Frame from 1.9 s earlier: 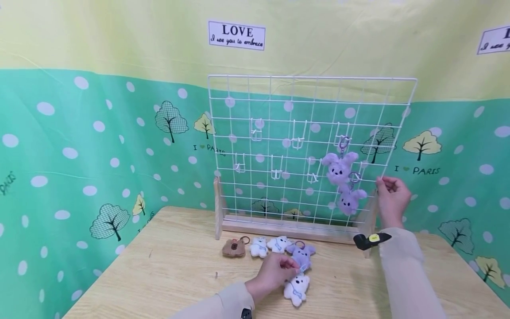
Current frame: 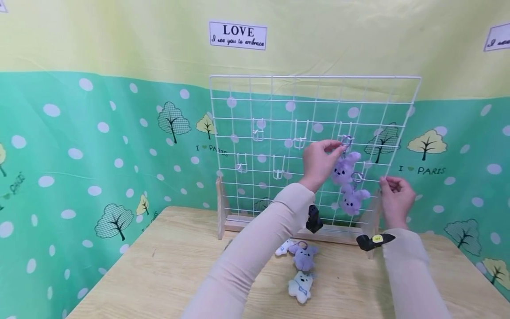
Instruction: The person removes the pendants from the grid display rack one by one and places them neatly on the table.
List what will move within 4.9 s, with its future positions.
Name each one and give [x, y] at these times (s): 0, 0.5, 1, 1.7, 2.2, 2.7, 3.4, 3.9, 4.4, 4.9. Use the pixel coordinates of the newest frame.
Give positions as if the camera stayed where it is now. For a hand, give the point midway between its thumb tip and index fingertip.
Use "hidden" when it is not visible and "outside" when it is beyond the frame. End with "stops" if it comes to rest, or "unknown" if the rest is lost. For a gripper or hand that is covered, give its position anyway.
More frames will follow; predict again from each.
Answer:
purple plush bunny keychain: [343, 169] [345, 170] [346, 172] [323, 198] [294, 226] [266, 254] [260, 282] [270, 277] stops
left hand: [343, 144] [345, 142] [346, 142] [321, 169] [290, 201] [262, 236] [254, 263] [271, 255] [270, 249] [273, 244]

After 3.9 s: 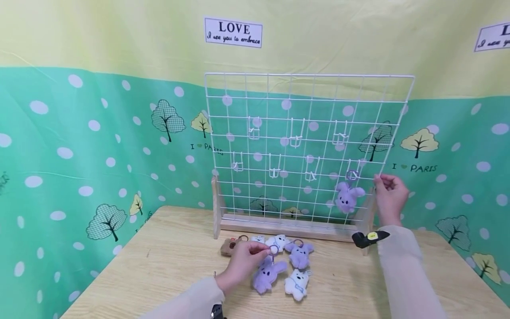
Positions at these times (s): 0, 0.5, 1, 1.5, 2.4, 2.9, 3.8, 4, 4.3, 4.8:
left hand: [267, 254] [266, 248] [270, 243] [304, 216] [341, 179] [348, 175] [350, 174] [353, 174] [352, 175] [350, 180]

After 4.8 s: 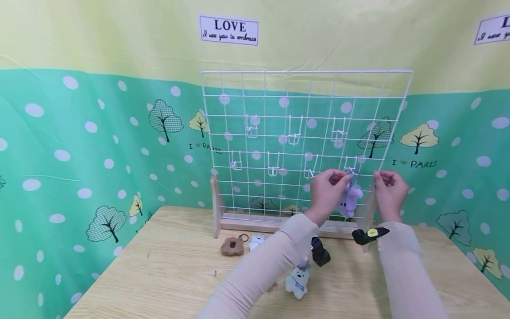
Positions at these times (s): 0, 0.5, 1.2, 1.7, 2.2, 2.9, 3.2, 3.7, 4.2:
purple plush bunny keychain: [349, 201] [345, 206] [294, 238] [250, 267] [226, 281] [236, 278] [236, 275] stops
left hand: [349, 177] [344, 179] [289, 215] [242, 245] [218, 261] [231, 254] [231, 250] stops

